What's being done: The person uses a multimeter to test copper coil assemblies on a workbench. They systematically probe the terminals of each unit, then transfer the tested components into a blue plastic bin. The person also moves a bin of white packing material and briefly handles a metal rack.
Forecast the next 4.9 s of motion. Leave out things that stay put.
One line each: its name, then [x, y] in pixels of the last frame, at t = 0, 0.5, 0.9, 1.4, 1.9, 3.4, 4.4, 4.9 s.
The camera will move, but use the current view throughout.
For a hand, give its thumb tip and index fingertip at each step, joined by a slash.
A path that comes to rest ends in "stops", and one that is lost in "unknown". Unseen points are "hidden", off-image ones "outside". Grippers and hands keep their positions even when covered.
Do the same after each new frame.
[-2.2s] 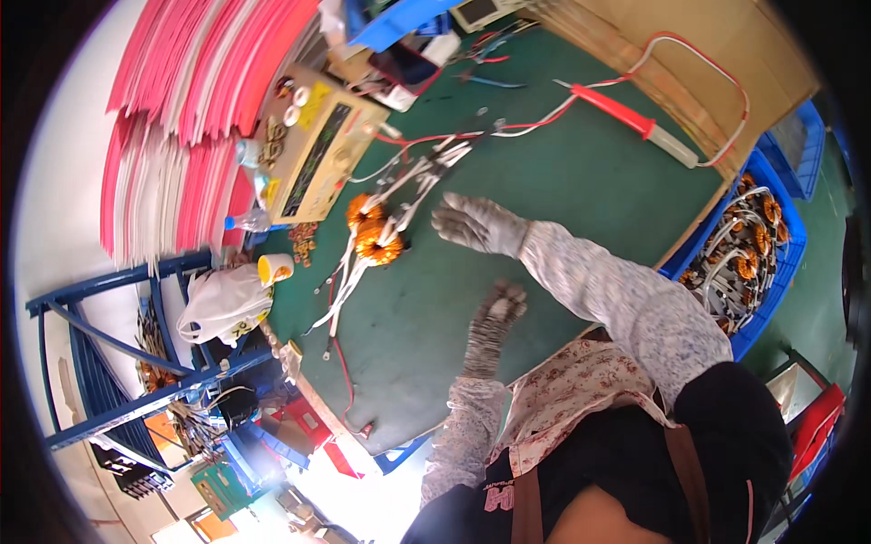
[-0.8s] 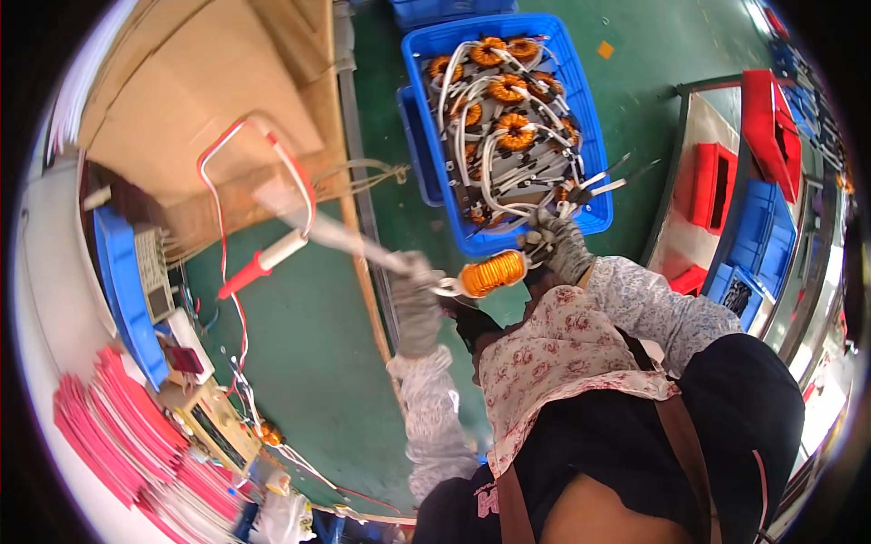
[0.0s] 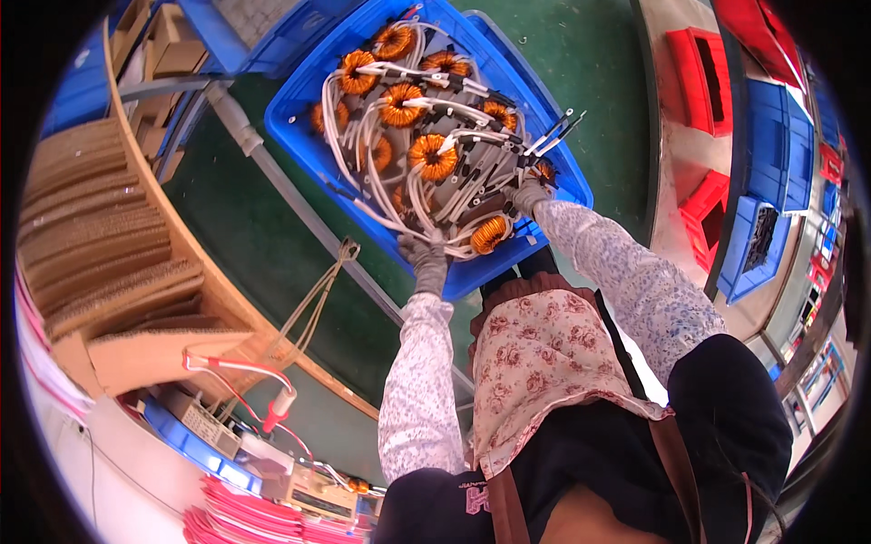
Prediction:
left hand: [439, 232]/[400, 234] [413, 187]/[364, 192] [414, 186]/[367, 192] [418, 198]/[370, 186] [409, 207]/[371, 193] [461, 280]/[451, 272] [530, 245]/[520, 241] [512, 100]/[500, 103]
right hand: [505, 186]/[515, 180] [503, 162]/[516, 141] [505, 157]/[515, 141] [487, 253]/[479, 224] [502, 201]/[507, 190] [520, 156]/[524, 163] [664, 89]/[660, 86] outside

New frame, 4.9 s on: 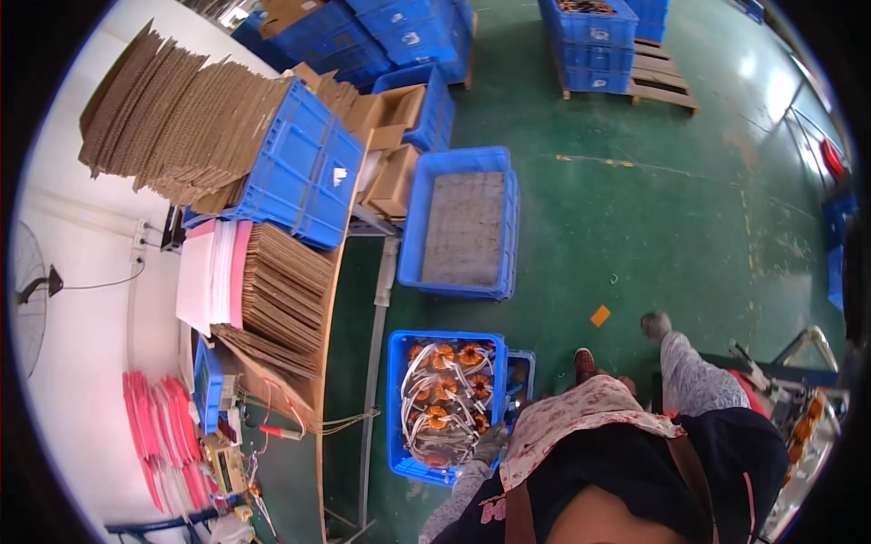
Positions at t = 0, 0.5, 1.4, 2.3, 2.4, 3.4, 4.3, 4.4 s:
blue bin with white liner: [460, 226] [460, 226] [463, 233] [442, 189] [442, 188] [413, 390] [441, 400] [441, 404]
left hand: [491, 425]/[489, 420] [347, 268]/[329, 266] [230, 268]/[202, 289] [410, 238]/[400, 247] [439, 242]/[429, 248] [484, 459]/[482, 445] [571, 391]/[569, 395] [561, 403]/[560, 406]
right hand: [645, 323]/[643, 321] [572, 241]/[572, 243] [472, 175]/[472, 169] [445, 158]/[431, 142] [445, 156]/[429, 139] [363, 303]/[348, 306] [419, 323]/[409, 303] [414, 344]/[391, 328]

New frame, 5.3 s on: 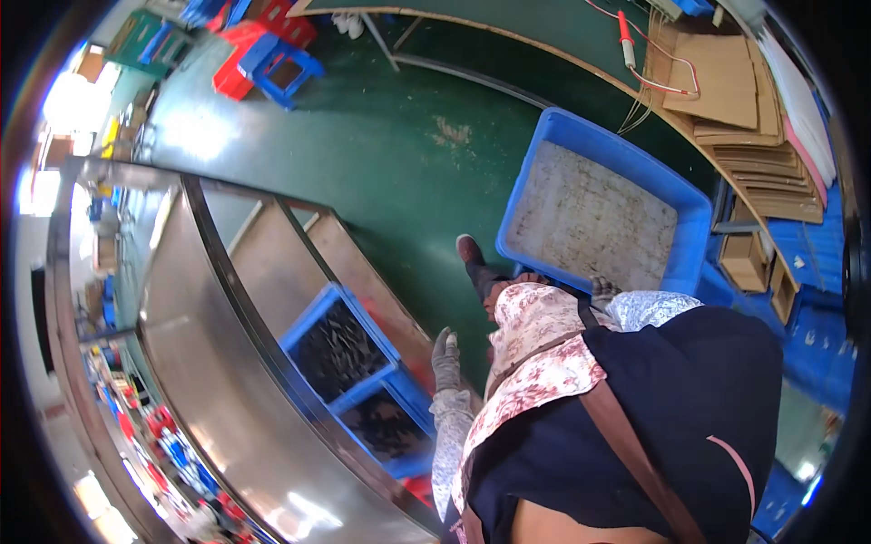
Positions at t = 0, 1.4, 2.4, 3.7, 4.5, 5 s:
copper coil with white leads: hidden outside outside outside [619, 151] [538, 167]
left hand: [453, 340]/[448, 331] [408, 39]/[412, 37] outside outside [565, 48]/[550, 58] [555, 31]/[540, 50]
right hand: [592, 289]/[594, 278] [496, 2]/outside outside outside [603, 178]/[632, 177] [531, 182]/[550, 182]

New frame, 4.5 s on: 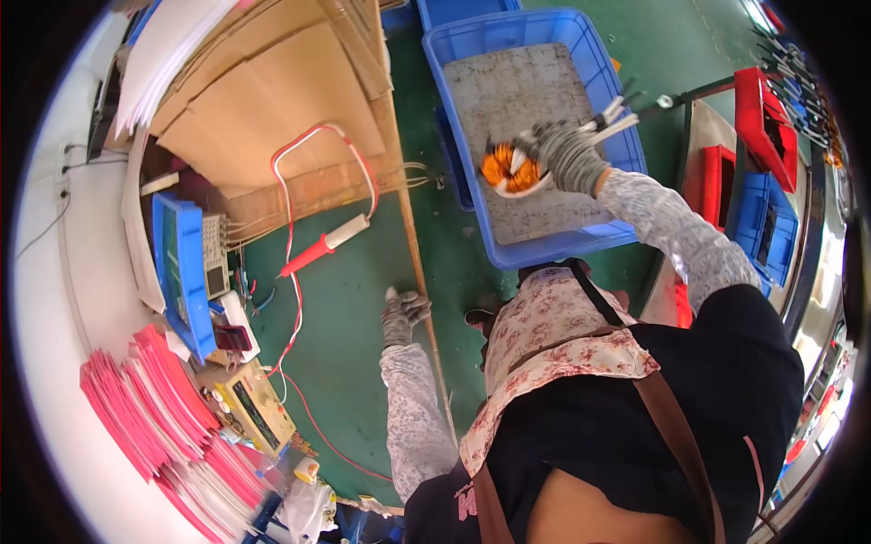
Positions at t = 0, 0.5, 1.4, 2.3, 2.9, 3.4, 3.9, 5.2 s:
copper coil with white leads: [510, 167] [516, 225] [519, 228] hidden hidden hidden hidden hidden
steel shelf rack: [755, 204] [755, 204] [755, 204] [777, 355] [763, 359] [784, 351] [803, 298] hidden
left hand: [383, 287]/[412, 294] [365, 308]/[406, 308] [419, 263]/[439, 272] [803, 299]/[814, 292] [806, 304]/[805, 296] [797, 349]/[802, 340] [797, 348]/[808, 348] unknown
right hand: [549, 169]/[523, 137] [536, 222]/[519, 205] [691, 357]/[688, 351] [672, 492]/[670, 488] [651, 499]/[652, 494] outside/[615, 543] [692, 485]/[690, 481] unknown

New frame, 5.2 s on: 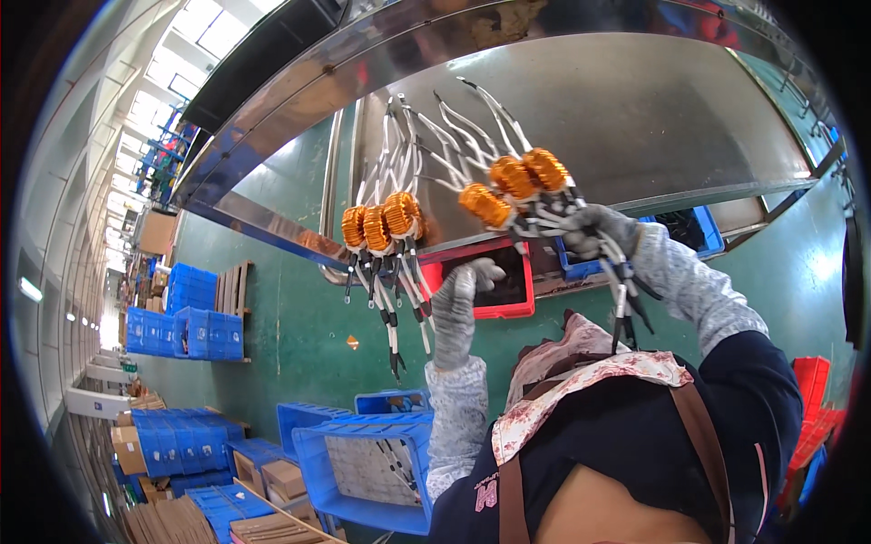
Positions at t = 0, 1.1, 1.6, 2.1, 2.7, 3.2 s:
copper coil with white leads: [544, 170] [752, 425] [728, 527] outside outside outside
pair of copper coils with white leads: [499, 192] hidden [737, 517] [718, 527] [726, 517] [731, 527]
left hand: [467, 275]/[485, 267] [760, 382]/[757, 389] [757, 487]/[749, 494] [735, 515]/[718, 520] [742, 508]/[725, 512] [742, 511]/[724, 517]
right hand: [570, 220]/[560, 227] [738, 474]/[739, 463] [705, 542]/[702, 543] outside outside [717, 540]/[713, 541]

